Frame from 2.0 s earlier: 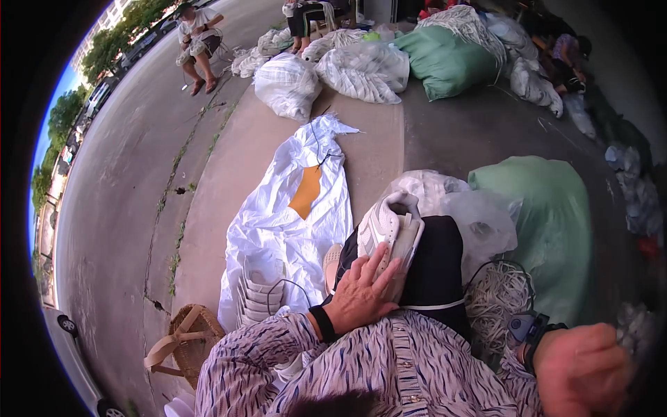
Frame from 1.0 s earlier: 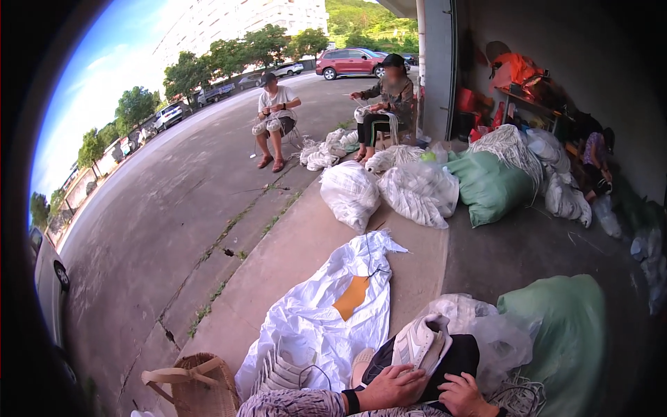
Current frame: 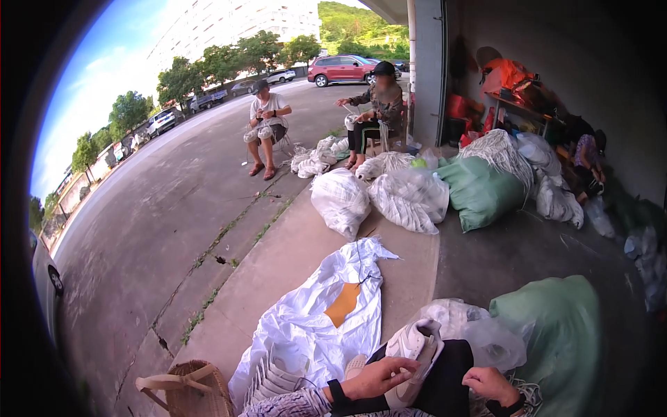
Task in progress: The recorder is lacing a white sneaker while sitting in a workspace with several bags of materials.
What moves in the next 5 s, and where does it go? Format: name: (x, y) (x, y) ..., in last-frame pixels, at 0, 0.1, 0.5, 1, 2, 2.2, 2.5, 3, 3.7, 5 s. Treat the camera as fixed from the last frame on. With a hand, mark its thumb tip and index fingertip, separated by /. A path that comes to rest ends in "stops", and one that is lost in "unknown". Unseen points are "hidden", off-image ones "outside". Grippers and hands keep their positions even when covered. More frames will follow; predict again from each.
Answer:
white shoelace: hidden (436, 383) (456, 373) (422, 383) (420, 377) (414, 379) stops
left hand: (410, 375)/(415, 369) (435, 375)/(444, 362) (416, 375)/(411, 381) (418, 387)/(418, 382) (403, 376)/(393, 371) (405, 377)/(393, 371) (407, 378)/(394, 373) (408, 378)/(396, 374) (400, 386)/(395, 375) (406, 372)/(397, 375)
right hand: (468, 382)/(469, 381) (447, 382)/(445, 382) (499, 370)/(500, 365) (422, 384)/(417, 376) (425, 378)/(427, 374) (424, 378)/(424, 376) (424, 379)/(424, 377) (425, 381)/(428, 382) (420, 380)/(422, 381) (420, 385)/(422, 384)

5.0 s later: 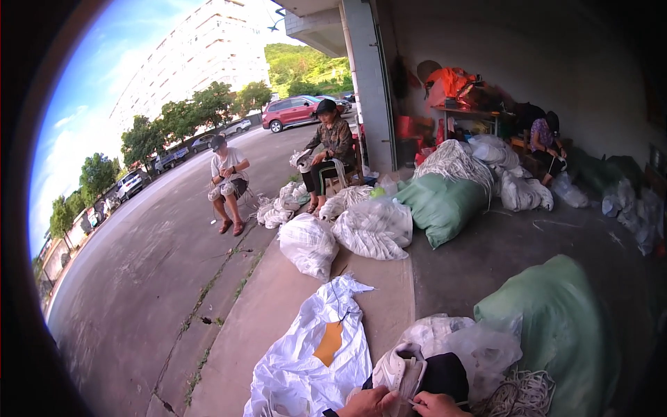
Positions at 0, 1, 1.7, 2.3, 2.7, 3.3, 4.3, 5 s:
white shoelace: (406, 402) (395, 388) (401, 395) (394, 394) (391, 397) (398, 400) (411, 409) hidden
left hand: (395, 395)/(389, 399) (178, 326)/(191, 326) (183, 315)/(183, 310) (233, 351)/(238, 351) (256, 370)/(260, 369) outside (408, 396)/(401, 395) (417, 399)/(409, 397)
right hand: (413, 404)/(417, 402) (593, 340)/(586, 329) (548, 384)/(543, 379) (628, 371)/(631, 365) (549, 392)/(554, 385) (423, 356)/(420, 355) (418, 403)/(418, 403) (415, 400)/(414, 405)

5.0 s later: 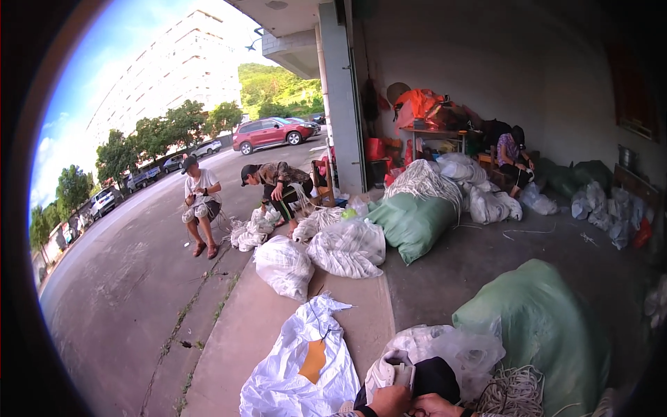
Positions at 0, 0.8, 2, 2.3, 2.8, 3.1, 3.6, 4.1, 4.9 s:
white shoelace: hidden hidden hidden hidden hidden (405, 401) (423, 397) (410, 399) (407, 402)
left hand: (412, 402)/(403, 401) (410, 403)/(407, 402) (405, 394)/(403, 392) (402, 399)/(400, 399) (402, 399)/(398, 398) (402, 382)/(401, 385) (402, 380)/(398, 381) (393, 409)/(388, 409) (388, 406)/(384, 408)
right hand: (409, 403)/(409, 407) (411, 399)/(412, 406) (412, 403)/(415, 402) (407, 401)/(413, 402) (407, 400)/(414, 401) (411, 399)/(412, 396) (516, 322)/(510, 325) (432, 360)/(425, 364) (426, 416)/outside

